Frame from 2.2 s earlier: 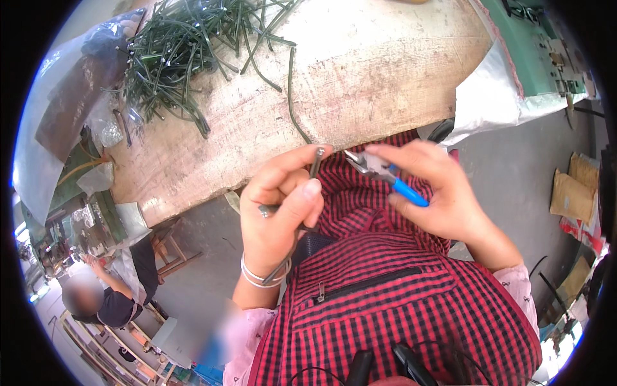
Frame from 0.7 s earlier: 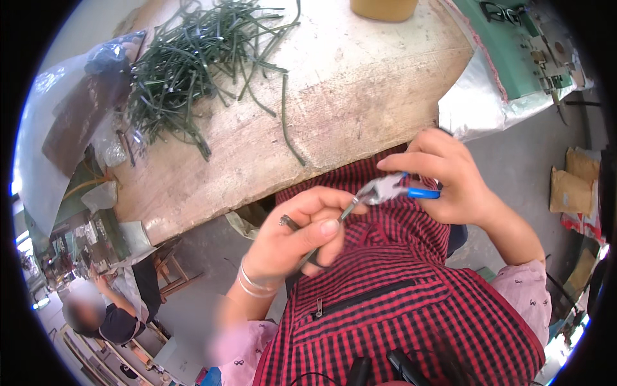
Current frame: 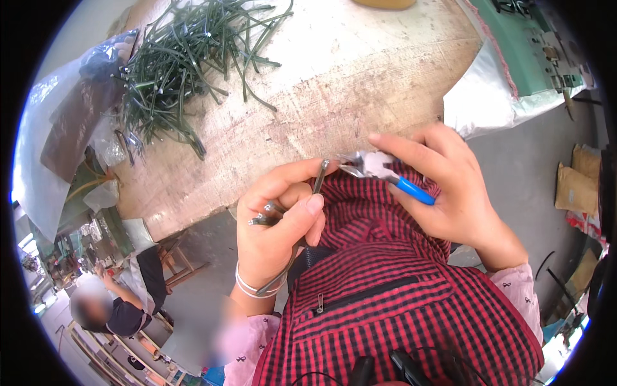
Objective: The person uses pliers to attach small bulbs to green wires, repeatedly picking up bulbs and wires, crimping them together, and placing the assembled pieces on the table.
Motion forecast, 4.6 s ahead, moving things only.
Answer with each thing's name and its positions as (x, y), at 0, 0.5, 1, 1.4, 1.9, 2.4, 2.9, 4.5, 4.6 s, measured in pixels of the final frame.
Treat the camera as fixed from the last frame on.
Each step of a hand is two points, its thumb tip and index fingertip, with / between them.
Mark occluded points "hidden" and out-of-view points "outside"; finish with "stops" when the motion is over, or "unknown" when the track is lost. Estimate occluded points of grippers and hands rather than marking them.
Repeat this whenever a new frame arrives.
blue-handled pliers: (382, 169) (392, 189) (398, 210) (401, 198) (392, 210) (384, 168) (393, 181) (397, 187) (397, 187)
bunch of green plastic strips with metal tips: (268, 216) (280, 215) (288, 233) (296, 224) (268, 82) (276, 206) (283, 209) (300, 211) (301, 211)
green plastic strip with metal tip: (310, 207) (290, 256) (297, 267) (309, 255) hidden hidden hidden hidden hidden
green plastic strip with metal tip: hidden hidden hidden hidden (294, 33) (325, 53) stops
left hand: (317, 194)/(322, 157) (329, 229)/(348, 204) (337, 244)/(354, 218) (341, 227)/(359, 209) (271, 69)/(261, 66) (323, 191)/(329, 157) (334, 216)/(345, 192) (350, 222)/(360, 198) (349, 220)/(358, 196)
right hand: (405, 187)/(381, 143) (431, 174)/(391, 163) (425, 185)/(397, 181) (423, 186)/(394, 173) (403, 225)/(378, 194) (402, 184)/(382, 138) (432, 171)/(397, 155) (430, 168)/(405, 159) (433, 166)/(406, 156)

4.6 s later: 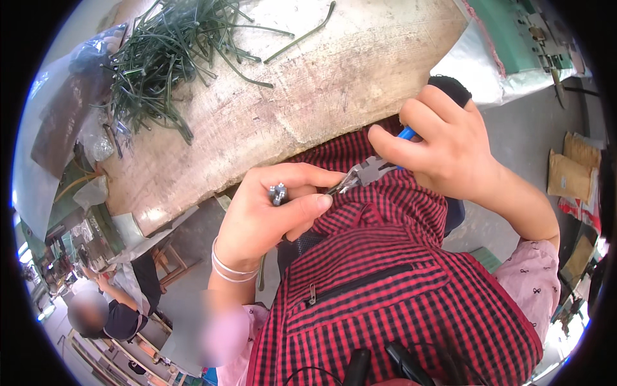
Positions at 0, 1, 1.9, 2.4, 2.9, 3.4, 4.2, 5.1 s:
blue-handled pliers: (378, 168) (371, 161) (388, 172) (387, 167) (414, 148) (384, 149) (385, 173) (409, 147)
bunch of green plastic strips with metal tips: (279, 195) (251, 193) (271, 201) (266, 188) (272, 58) (213, 126) (279, 196) (223, 169)
green plastic strip with metal tip: (304, 37) (286, 174) (271, 240) (274, 227) hidden hidden hidden hidden
green plastic strip with metal tip: (261, 27) (261, 27) (261, 27) (261, 27) (279, 27) (274, 167) (275, 238) hidden
left hand: (328, 203)/(337, 179) (298, 164)/(282, 123) (322, 219)/(334, 202) (321, 201)/(335, 185) (285, 53)/(279, 43) (261, 89)/(261, 61) (326, 216)/(339, 192) (250, 131)/(246, 121)
right hand: (415, 147)/(384, 134) (389, 189)/(364, 138) (428, 145)/(384, 139) (423, 149)/(387, 139) (416, 172)/(397, 134) (398, 170)/(378, 125) (425, 146)/(383, 141) (411, 169)/(391, 134)

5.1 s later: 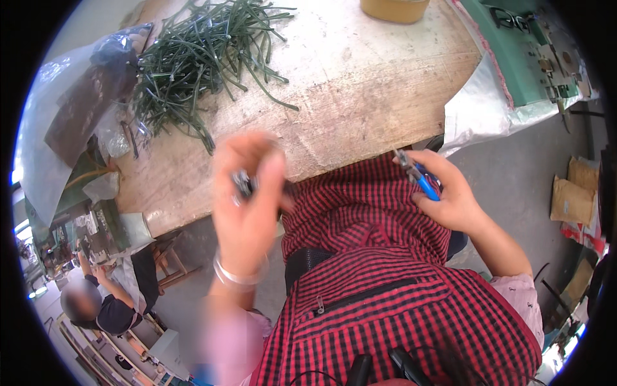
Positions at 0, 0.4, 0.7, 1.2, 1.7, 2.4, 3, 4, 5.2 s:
blue-handled pliers: (416, 174) (388, 211) (384, 179) (370, 192) (397, 212) (410, 210) (395, 215) (388, 208) (427, 193)
bunch of green plastic strips with metal tips: (245, 187) (248, 118) (216, 196) (287, 213) (309, 229) (318, 228) (153, 95) (300, 225) (276, 138)
left hand: (274, 153)/(269, 143) (257, 105)/(243, 106) (248, 173)/(253, 153) (324, 212)/(331, 186) (348, 247)/(356, 226) (352, 228)/(363, 213) (256, 42)/(249, 12) (340, 238)/(352, 227) (305, 121)/(296, 110)
right hand: (417, 195)/(400, 162) (395, 230)/(377, 194) (388, 216)/(364, 189) (402, 202)/(374, 166) (431, 186)/(399, 181) (422, 210)/(398, 192) (396, 246)/(380, 202) (418, 175)/(383, 177) (420, 209)/(411, 179)

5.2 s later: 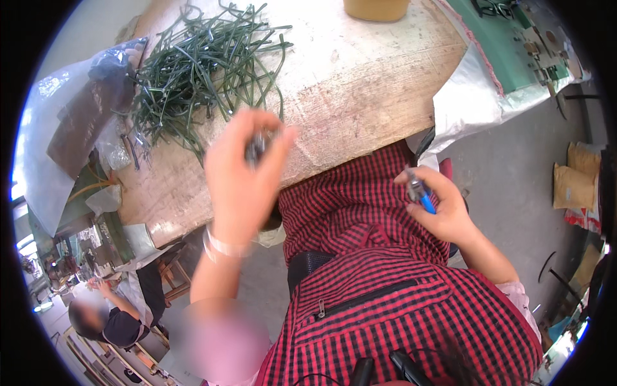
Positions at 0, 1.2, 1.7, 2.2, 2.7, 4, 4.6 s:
blue-handled pliers: (418, 191) (357, 177) (376, 198) (384, 217) (390, 209) (355, 192) (378, 211)
bunch of green plastic strips with metal tips: (257, 148) (271, 223) (276, 221) (283, 238) (296, 232) (266, 219) (294, 240)
left hand: (283, 129)/(274, 119) (308, 209)/(309, 175) (319, 233)/(333, 215) (330, 252)/(342, 231) (327, 247)/(350, 229) (306, 219)/(313, 192) (334, 251)/(342, 226)
right hand: (412, 208)/(400, 178) (383, 187)/(356, 153) (417, 176)/(374, 168) (416, 189)/(375, 189) (404, 196)/(377, 186) (395, 195)/(352, 168) (407, 180)/(360, 185)

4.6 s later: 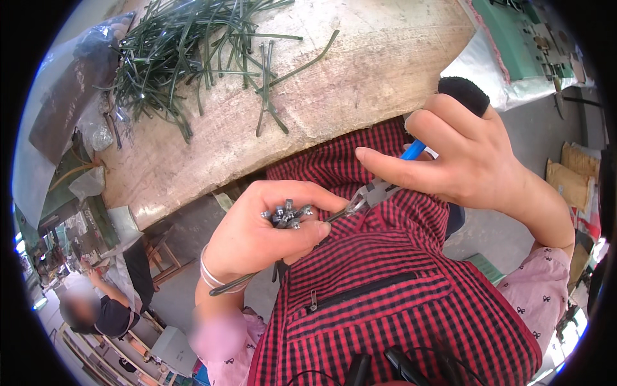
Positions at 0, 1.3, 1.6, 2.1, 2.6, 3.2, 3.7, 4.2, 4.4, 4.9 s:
blue-handled pliers: (383, 188) (386, 178) (367, 199) (355, 175) (382, 195) (371, 167) (384, 173) (366, 158) (358, 154) (394, 189)
bunch of green plastic strips with metal tips: (286, 217) (193, 83) (232, 200) (253, 207) (284, 220) (278, 189) (272, 48) (266, 195) (268, 197) (288, 209)
green plastic strip with metal tip: (265, 89) (265, 89) (265, 89) (265, 89) (265, 89) (265, 89) (265, 89) (298, 196) (300, 209) (282, 248)
left hand: (331, 231)/(341, 204) (204, 61)/(201, 40) (272, 184)/(270, 136) (296, 205)/(303, 175) (327, 238)/(336, 211) (320, 196)/(328, 178) (286, 62)/(264, 52) (304, 177)/(305, 144) (307, 180)/(309, 149) (333, 225)/(346, 203)
right hand: (415, 157)/(366, 157) (380, 210)/(348, 185) (375, 217)/(347, 177) (400, 180)/(356, 145) (422, 160)/(374, 160) (404, 156)/(370, 143) (393, 195)/(375, 160) (380, 174)/(359, 130) (384, 166)/(358, 128) (428, 161)/(389, 152)

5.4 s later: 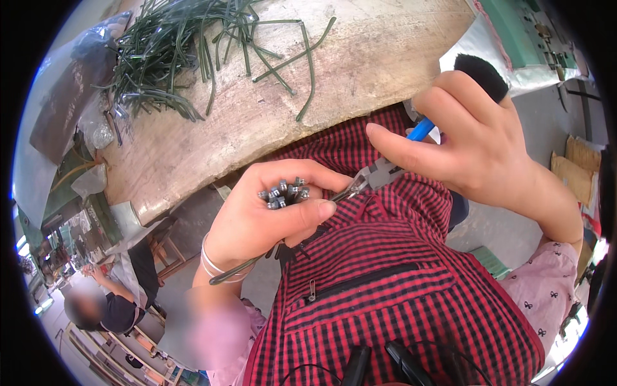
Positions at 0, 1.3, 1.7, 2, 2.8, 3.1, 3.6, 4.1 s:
blue-handled pliers: (388, 170) (419, 147) (403, 11) outside outside outside outside outside
bunch of green plastic strips with metal tips: (285, 195) (237, 84) (246, 172) (247, 174) (241, 165) (259, 158) (206, 195) (238, 194)
left hand: (334, 210)/(345, 188) (246, 79)/(259, 56) (273, 149)/(270, 145) (272, 152)/(268, 147) (270, 143)/(261, 143) (283, 138)/(272, 137) (235, 180)/(224, 183) (238, 202)/(228, 191)
right hand: (421, 138)/(380, 130) (408, 180)/(390, 136) (422, 28)/outside outside outside outside unknown

